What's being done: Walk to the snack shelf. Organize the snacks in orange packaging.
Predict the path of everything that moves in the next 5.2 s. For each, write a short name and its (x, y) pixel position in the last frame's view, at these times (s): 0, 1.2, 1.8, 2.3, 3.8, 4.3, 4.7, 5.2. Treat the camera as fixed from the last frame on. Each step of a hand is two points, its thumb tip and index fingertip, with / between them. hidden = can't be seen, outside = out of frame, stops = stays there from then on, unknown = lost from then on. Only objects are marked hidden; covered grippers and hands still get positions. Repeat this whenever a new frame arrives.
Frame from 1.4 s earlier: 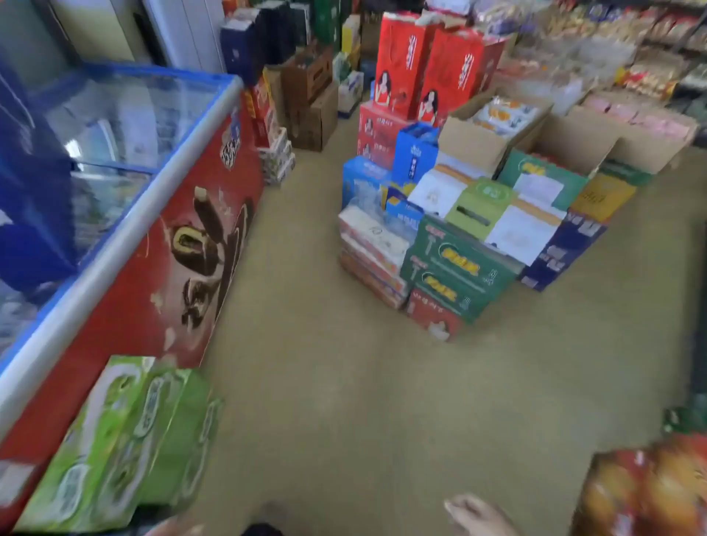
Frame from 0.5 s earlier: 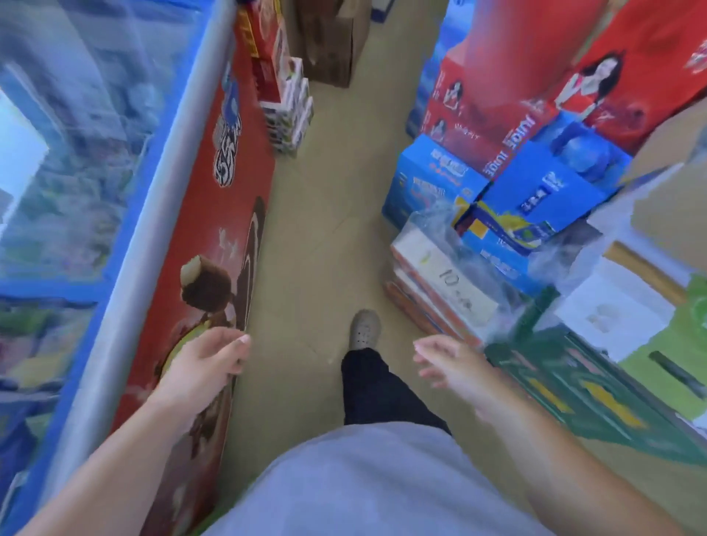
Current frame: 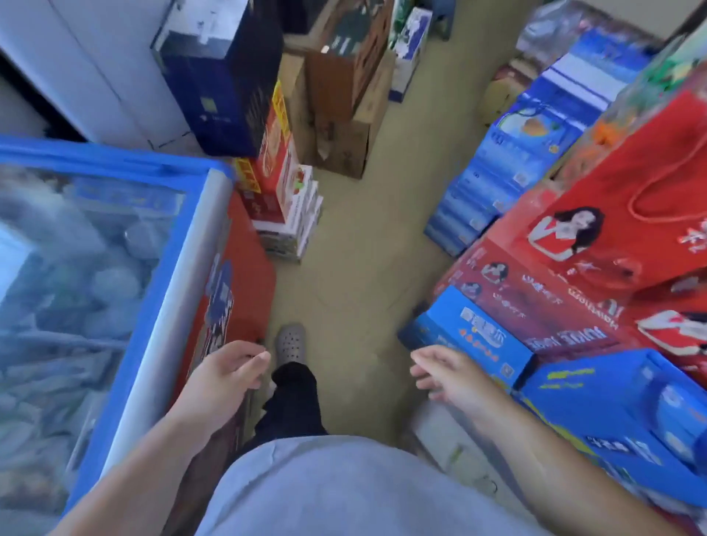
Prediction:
orange cracker packet: hidden (640, 123) (640, 123) (640, 121) (617, 134) (615, 126) (640, 109) (617, 123)
orange cracker packet: hidden (625, 163) (625, 163) (625, 163) (643, 163) (641, 158) stops
left hand: (267, 357)/(271, 357) (546, 26)/(543, 26) (659, 60)/(664, 64) (614, 92)/(623, 113) (625, 102)/(623, 109) (623, 105)/(615, 121) (619, 102)/(608, 119) (621, 95)/(627, 105)
right hand: (416, 357)/(410, 363) (597, 81)/(590, 83) (624, 98)/(624, 102) (628, 121)/(653, 135) (614, 125)/(615, 148) (609, 125)/(619, 131) (635, 110)/(651, 112) (621, 117)/(616, 122)

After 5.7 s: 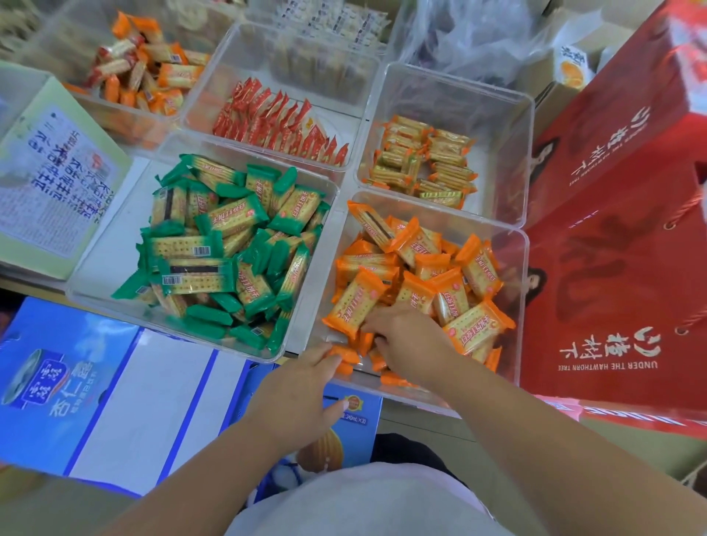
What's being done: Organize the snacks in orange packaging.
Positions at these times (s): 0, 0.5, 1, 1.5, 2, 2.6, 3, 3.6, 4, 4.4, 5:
orange cracker packet: (356, 303) (336, 311) (347, 305) (347, 304) (363, 307) (308, 298) (298, 311) (301, 310) (300, 311) (298, 309) (344, 308)
orange cracker packet: hidden hidden hidden hidden hidden (348, 311) (345, 308) (347, 303) (349, 303) (345, 300) (343, 293)
left hand: (351, 394)/(344, 345) (350, 395)/(345, 350) (350, 394)/(349, 347) (344, 387)/(337, 339) (344, 350)/(350, 336) (313, 326)/(313, 303) (301, 342)/(296, 313) (301, 344)/(296, 315) (302, 343)/(295, 314) (301, 340)/(296, 308) (354, 362)/(343, 336)
right hand: (381, 337)/(360, 329) (359, 336)/(341, 323) (345, 344)/(344, 315) (347, 336)/(342, 313) (351, 333)/(349, 320) (361, 316)/(356, 332) (354, 324)/(350, 316) (340, 299)/(351, 314) (337, 294)/(355, 308) (337, 290)/(350, 302) (343, 287)/(351, 306)

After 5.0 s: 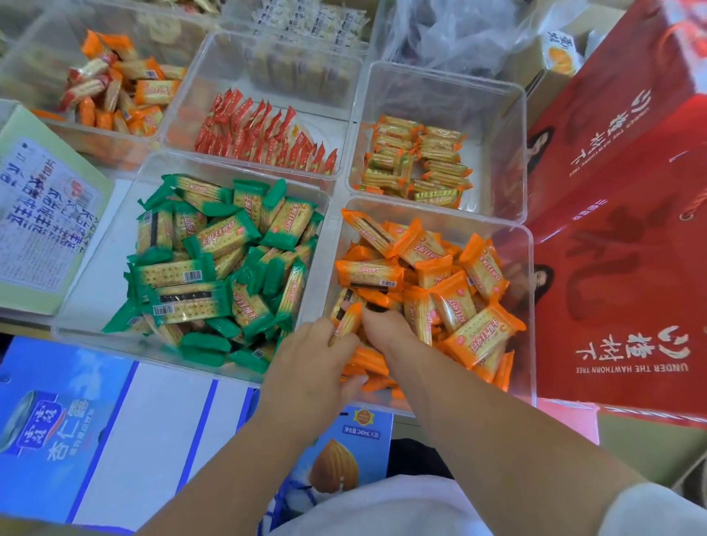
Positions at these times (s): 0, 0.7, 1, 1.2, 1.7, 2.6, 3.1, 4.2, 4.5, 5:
orange cracker packet: (346, 324) (341, 317) (346, 309) (351, 300) (331, 297) (290, 291) (347, 272) hidden hidden hidden
orange cracker packet: (420, 314) (420, 314) (420, 314) (435, 304) (432, 306) (406, 296) (406, 296) (432, 287) hidden hidden
orange cracker packet: (344, 306) (364, 321) (372, 323) (388, 324) (373, 336) (356, 325) (359, 326) hidden hidden hidden
orange cracker packet: hidden hidden hidden hidden (364, 313) (312, 313) (363, 311) (362, 320) hidden hidden
left hand: (361, 380)/(348, 354) (323, 384)/(323, 361) (340, 345)/(337, 341) (338, 339)/(339, 334) (355, 345)/(341, 340) (306, 330)/(300, 307) (349, 319)/(345, 303) (343, 328)/(365, 298) (375, 336)/(355, 313) (370, 335)/(359, 314)
right hand: (343, 300)/(353, 318) (353, 309)/(355, 317) (366, 324)/(370, 332) (379, 334)/(385, 322) (376, 350)/(376, 313) (344, 345)/(354, 303) (384, 325)/(372, 319) (423, 309)/(427, 303) (387, 304)/(368, 278) (379, 293)/(366, 279)

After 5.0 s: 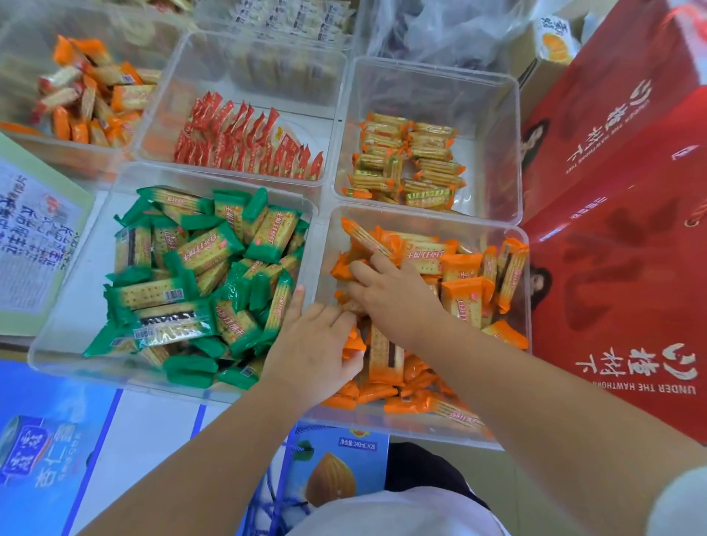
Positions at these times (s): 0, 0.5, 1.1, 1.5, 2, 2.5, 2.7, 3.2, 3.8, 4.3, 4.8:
orange cracker packet: (367, 241) (421, 304) hidden hidden hidden hidden hidden hidden hidden hidden hidden
orange cracker packet: hidden (361, 270) (361, 270) (361, 270) (361, 270) (361, 270) (347, 276) (360, 275) (356, 276) (350, 282) (349, 285)
left hand: (360, 350)/(349, 327) (361, 351)/(349, 325) (358, 353)/(344, 329) (356, 353)/(343, 332) (355, 355)/(343, 332) (356, 355)/(343, 330) (358, 352)/(344, 328) (353, 352)/(344, 323) (358, 345)/(347, 303) (356, 350)/(344, 308) (354, 353)/(341, 312)
right hand: (369, 304)/(356, 289) (435, 328)/(437, 302) (354, 302)/(336, 297) (357, 322)/(330, 300) (369, 318)/(337, 301) (363, 305)/(346, 301) (354, 298)/(344, 280) (355, 300)/(358, 288) (371, 290)/(361, 268) (364, 295)/(366, 280) (359, 279)/(364, 272)

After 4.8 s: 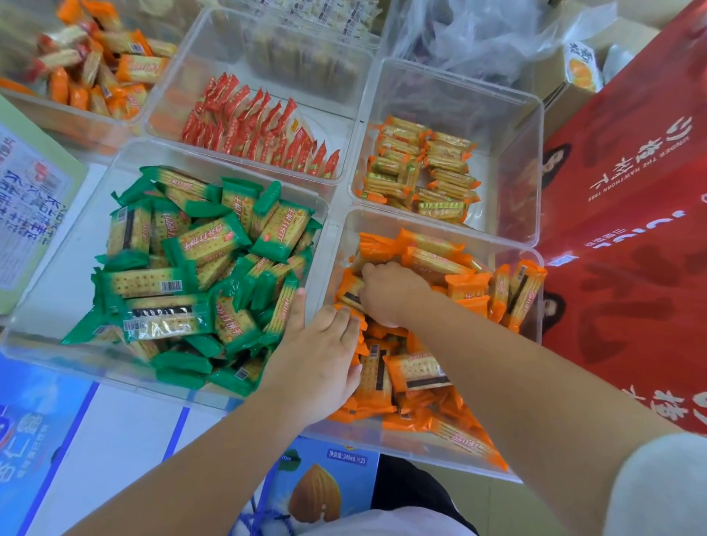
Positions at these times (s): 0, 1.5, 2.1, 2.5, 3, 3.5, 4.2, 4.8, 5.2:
orange cracker packet: (353, 291) (360, 294) (365, 298) (365, 295) (360, 296) (369, 303) (370, 312) (385, 302) (412, 278)
left hand: (357, 364)/(346, 319) (359, 362)/(347, 319) (359, 363)/(346, 322) (359, 363)/(350, 326) (360, 362)/(350, 321) (360, 366)/(359, 323) (337, 302)/(365, 267) (356, 278)/(356, 279) (357, 316)/(354, 292)
right hand: (366, 286)/(371, 278) (348, 292)/(366, 302) (347, 304)/(357, 280) (363, 310)/(363, 298) (353, 311)/(366, 286) (363, 331)/(353, 270) (380, 338)/(365, 295) (385, 320)/(390, 303) (404, 289)/(402, 281)

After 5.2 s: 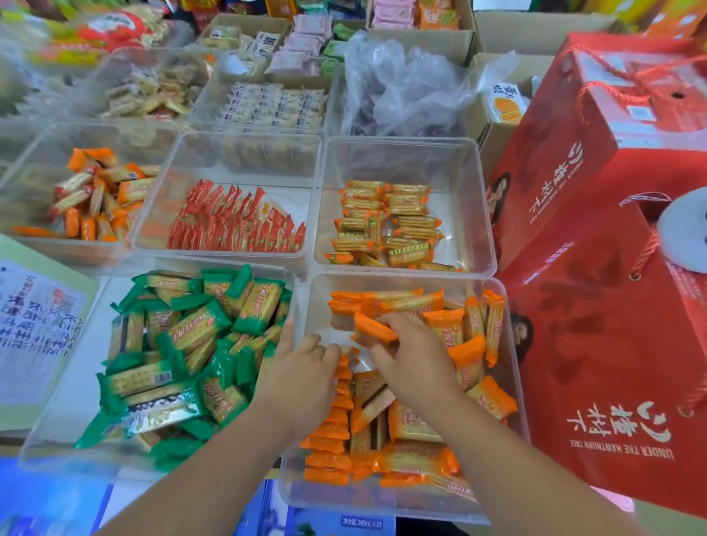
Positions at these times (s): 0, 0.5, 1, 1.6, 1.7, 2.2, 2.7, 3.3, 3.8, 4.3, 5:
orange cracker packet: (376, 329) (346, 349) (340, 345) hidden hidden hidden hidden hidden hidden hidden hidden
orange cracker packet: (348, 305) (348, 305) (343, 312) (342, 324) stops
orange cracker packet: (411, 304) (411, 304) (411, 304) (391, 315) (388, 317) (371, 326) (360, 310) (338, 312) stops
left hand: (337, 374)/(333, 350) (340, 384)/(339, 355) (342, 375)/(335, 345) (345, 371)/(338, 318) (346, 371)/(339, 321) (346, 371)/(340, 321) (346, 371)/(339, 322) (339, 382)/(328, 332) (340, 379)/(329, 336) (341, 374)/(333, 327) (352, 402)/(337, 345)
right hand: (370, 342)/(367, 334) (348, 357)/(324, 338) (352, 318)/(353, 301) (344, 337)/(333, 314) (352, 333)/(337, 308) (383, 339)/(374, 317) (371, 307)/(353, 289) (344, 313)/(350, 319) (334, 320)/(336, 293) (372, 345)/(377, 312) (370, 312)/(394, 323)

